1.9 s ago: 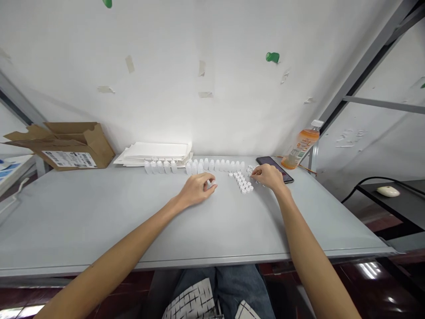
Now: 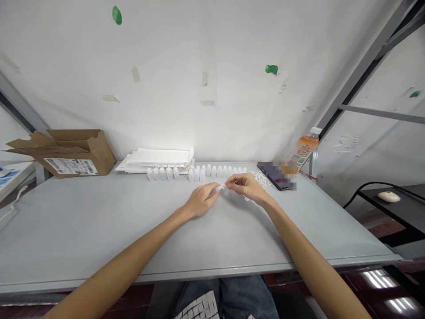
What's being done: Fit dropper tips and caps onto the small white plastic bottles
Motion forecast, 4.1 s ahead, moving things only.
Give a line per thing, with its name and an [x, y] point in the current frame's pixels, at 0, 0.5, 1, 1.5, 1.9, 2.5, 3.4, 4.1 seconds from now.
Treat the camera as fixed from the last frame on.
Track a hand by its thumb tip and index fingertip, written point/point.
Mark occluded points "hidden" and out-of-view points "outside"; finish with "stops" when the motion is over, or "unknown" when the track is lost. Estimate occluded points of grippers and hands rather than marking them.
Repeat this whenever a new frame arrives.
left hand: [218, 191]/[221, 192] [219, 194]/[224, 193] [216, 196]/[221, 195] [215, 196]/[220, 195] [220, 192]/[224, 183] [215, 184]/[219, 185] [217, 186]/[222, 182] [218, 187]/[221, 180]
right hand: [227, 186]/[226, 188] [222, 189]/[221, 192] [218, 193]/[220, 194] [216, 193]/[217, 194] [220, 188]/[221, 188] [221, 189]/[220, 191] [221, 188]/[221, 187] [224, 182]/[223, 182]

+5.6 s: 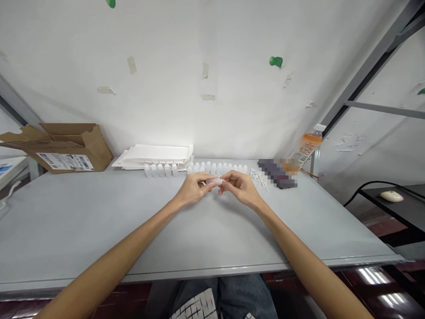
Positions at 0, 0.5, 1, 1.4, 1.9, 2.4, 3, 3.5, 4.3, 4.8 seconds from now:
small white plastic bottle: [214, 182] [216, 184] [215, 179] [214, 182] [216, 183] [215, 179] [214, 177] [215, 184] [217, 187] [220, 188]
small white bottle cap: hidden hidden hidden hidden hidden hidden [233, 179] [233, 178] [228, 177] [225, 181]
left hand: [219, 183]/[221, 181] [218, 186]/[222, 181] [218, 179]/[220, 178] [218, 184]/[220, 178] [216, 183]/[222, 181] [218, 181]/[219, 183] [215, 178]/[217, 175] [218, 187]/[217, 182] [221, 188]/[218, 181] [223, 191]/[218, 184]
right hand: [222, 182]/[220, 182] [222, 182]/[223, 182] [221, 180]/[219, 179] [221, 182]/[222, 182] [220, 182]/[222, 182] [226, 174]/[224, 175] [248, 178]/[249, 181] [237, 177]/[234, 173] [233, 172]/[232, 176] [228, 176]/[228, 179]

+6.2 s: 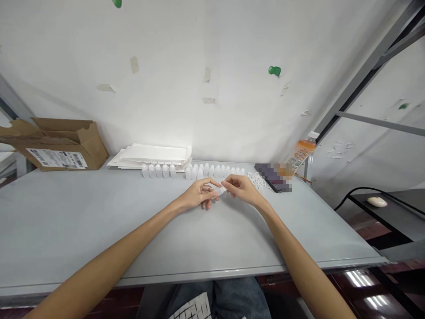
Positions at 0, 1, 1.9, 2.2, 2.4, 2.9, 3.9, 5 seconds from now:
left hand: [222, 193]/[221, 189] [221, 192]/[220, 187] [220, 194]/[218, 189] [220, 193]/[216, 173] [219, 191]/[214, 171] [219, 190]/[219, 186] [220, 185]/[217, 191] [223, 185]/[221, 191]
right hand: [222, 182]/[228, 191] [223, 183]/[227, 193] [221, 184]/[231, 194] [221, 185]/[231, 194] [222, 182]/[230, 193] [222, 183]/[228, 192] [230, 177]/[229, 178] [228, 181]/[225, 181]

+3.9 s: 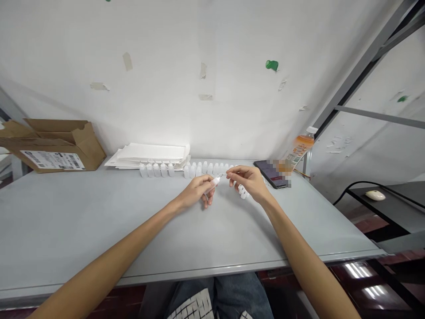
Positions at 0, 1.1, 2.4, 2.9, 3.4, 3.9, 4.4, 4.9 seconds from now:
small white plastic bottle: [213, 183] [213, 183] [212, 184] [209, 187] [192, 176] [132, 173] [139, 171] [135, 170]
thin white tip with tether: [221, 176] [221, 180] [219, 183] [217, 185] hidden hidden hidden hidden
small white bottle cap: [217, 180] [219, 182] [216, 184] [215, 185] [196, 174] [130, 170] [138, 166] [135, 166]
left hand: [219, 182]/[215, 189] [221, 182]/[219, 189] [218, 184]/[218, 189] [217, 187]/[214, 193] [193, 182]/[194, 175] [134, 178]/[131, 176] [143, 176]/[141, 171] [132, 174]/[129, 163]
right hand: [228, 175]/[227, 176] [226, 178]/[223, 179] [221, 182]/[220, 184] [220, 185]/[218, 187] [229, 174]/[224, 167] [228, 176]/[222, 179] [222, 180]/[220, 183] [223, 177]/[224, 184]

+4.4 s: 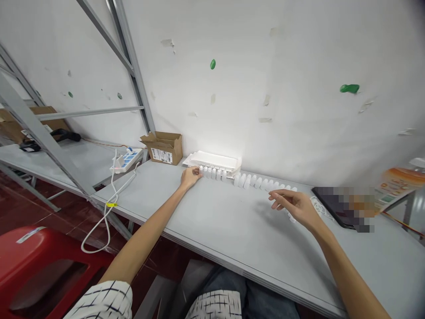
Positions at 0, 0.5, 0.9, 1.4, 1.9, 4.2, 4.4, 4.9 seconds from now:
small white plastic bottle: hidden hidden hidden [255, 183] [258, 197] [261, 199] stops
thin white tip with tether: hidden hidden hidden hidden hidden [326, 204] [314, 199] [281, 205]
left hand: [203, 175]/[202, 171] [200, 172]/[199, 164] [250, 181]/[246, 178] [257, 188]/[258, 187] [260, 198]/[261, 197] [261, 203]/[265, 200] stops
right hand: [272, 194]/[268, 197] [273, 192]/[272, 199] [299, 181]/[292, 191] [323, 183]/[317, 192] [311, 206]/[307, 202] [326, 196]/[326, 200] [321, 190]/[320, 193] [283, 195]/[284, 199]

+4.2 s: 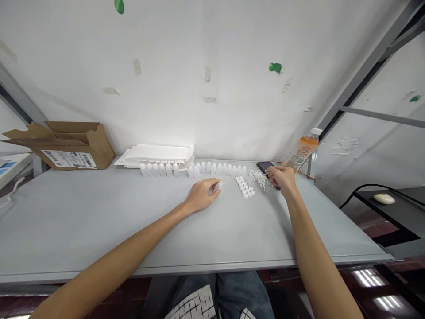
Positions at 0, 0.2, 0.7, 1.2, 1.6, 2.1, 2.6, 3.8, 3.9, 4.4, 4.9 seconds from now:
thin white tip with tether: [268, 175] [259, 174] [235, 188] [229, 192] [230, 189] [227, 179] stops
left hand: [218, 190]/[221, 185] [219, 187]/[221, 182] [220, 189]/[223, 184] [222, 191]/[227, 185] [223, 189]/[226, 181] [222, 188]/[224, 175] [224, 189]/[224, 181] [228, 195]/[222, 188] [229, 196]/[221, 189] [226, 184]/[224, 182] [221, 178]/[219, 182]
right hand: [267, 169]/[267, 172] [263, 165]/[263, 167] [235, 178]/[237, 181] [228, 180]/[228, 183] [226, 180]/[230, 182] [226, 181]/[225, 181] [225, 182]/[222, 182] [226, 188]/[221, 182] [227, 189]/[221, 183] [227, 185]/[223, 183] [223, 185]/[220, 183]

